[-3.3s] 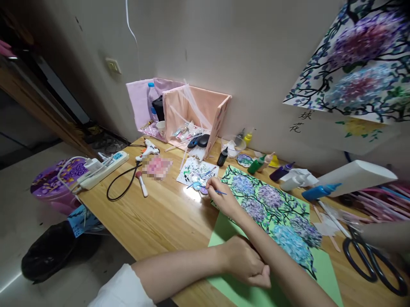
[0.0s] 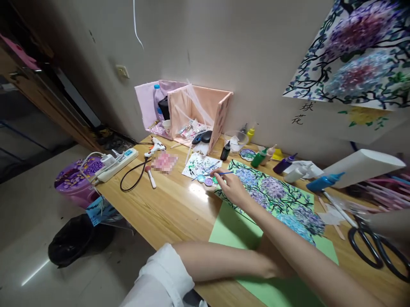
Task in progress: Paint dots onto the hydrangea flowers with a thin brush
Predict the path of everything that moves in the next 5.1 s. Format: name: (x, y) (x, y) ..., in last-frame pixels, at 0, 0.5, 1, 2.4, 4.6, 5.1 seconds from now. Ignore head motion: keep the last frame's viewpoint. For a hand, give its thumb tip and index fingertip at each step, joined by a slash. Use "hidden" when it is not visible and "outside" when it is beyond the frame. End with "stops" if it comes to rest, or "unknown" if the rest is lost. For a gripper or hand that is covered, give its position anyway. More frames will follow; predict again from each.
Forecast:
thin blue paintbrush: (221, 173) (216, 175) (233, 170) (399, 272) (218, 178) (240, 175)
right hand: (215, 174)/(209, 175) (210, 177)/(205, 179) (225, 170)/(217, 173) (389, 263)/(367, 267) (210, 177)/(207, 181) (230, 172)/(221, 175)

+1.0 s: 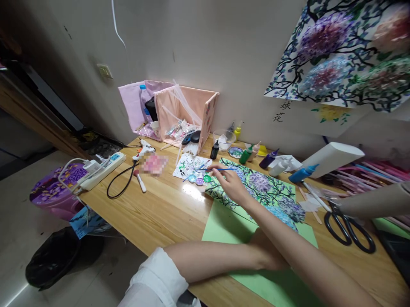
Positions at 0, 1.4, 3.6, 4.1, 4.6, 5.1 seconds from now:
thin blue paintbrush: (222, 169) (365, 249) (208, 177) (228, 174) outside (370, 257)
left hand: (297, 257)/(298, 244) (304, 256)/(288, 263) (297, 274)/(307, 257) (304, 289)/(314, 276) (306, 280)/(288, 278) (311, 277)/(290, 275)
right hand: (214, 170)/(206, 172) (357, 242)/(341, 248) (200, 177)/(198, 182) (219, 171)/(211, 175) (402, 250)/(373, 258) (346, 241)/(336, 252)

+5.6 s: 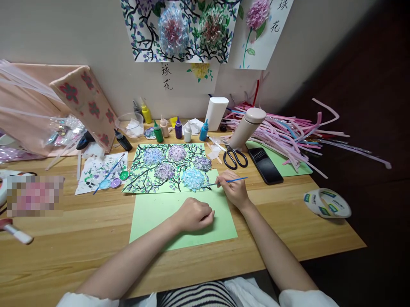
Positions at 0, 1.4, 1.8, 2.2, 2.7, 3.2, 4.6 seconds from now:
thin blue paintbrush: (230, 181) (234, 177) (123, 177) (106, 177) (115, 167) (228, 174) (226, 180)
left hand: (212, 212)/(204, 220) (212, 215)/(205, 221) (217, 233)/(220, 223) (215, 227)/(220, 204) (218, 233)/(211, 223) (212, 225)/(204, 229) (212, 219)/(204, 224)
right hand: (218, 177)/(217, 187) (222, 172)/(216, 180) (107, 184)/(106, 189) (93, 188)/(95, 192) (104, 170)/(106, 175) (219, 174)/(219, 184) (215, 180)/(213, 189)

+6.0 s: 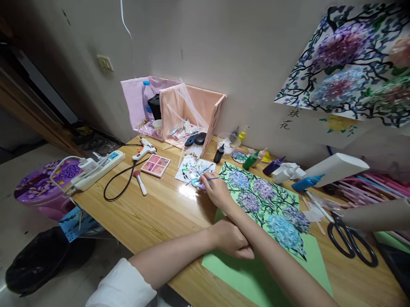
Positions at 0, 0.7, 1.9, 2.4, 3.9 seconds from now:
thin blue paintbrush: (210, 178) (323, 243) (304, 236) (299, 236) (261, 190)
left hand: (248, 249)/(237, 243) (256, 243)/(243, 249) (256, 234)/(244, 243) (256, 234)/(244, 243) (273, 250)/(271, 241)
right hand: (202, 176)/(200, 182) (299, 226)/(288, 222) (285, 230)/(278, 230) (283, 230)/(277, 232) (250, 185)/(239, 185)

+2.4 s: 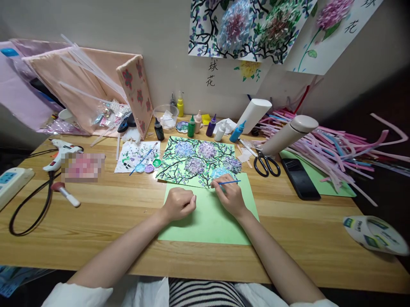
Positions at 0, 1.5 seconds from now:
thin blue paintbrush: (225, 182) (183, 158)
left hand: (194, 196)/(187, 208) (200, 206)/(207, 196)
right hand: (214, 184)/(211, 186) (173, 157)/(166, 161)

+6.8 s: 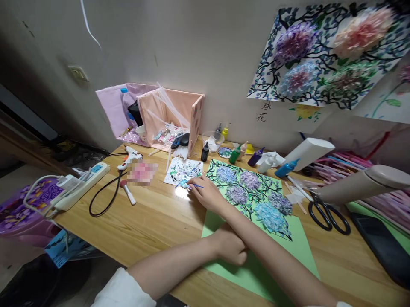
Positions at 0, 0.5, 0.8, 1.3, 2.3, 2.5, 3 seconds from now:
thin blue paintbrush: (195, 186) (284, 225) (282, 231) (281, 231) (280, 229) (279, 229) (268, 213)
left hand: (245, 252)/(247, 244) (242, 245)/(239, 250) (242, 243)/(239, 248) (242, 240)/(239, 247) (242, 242)/(239, 248) (242, 242)/(239, 248) (244, 246)/(242, 250)
right hand: (190, 185)/(187, 187) (266, 214)/(259, 212) (267, 224)/(263, 225) (266, 222)/(261, 224) (267, 222)/(262, 224) (266, 221)/(261, 224) (252, 209)/(247, 208)

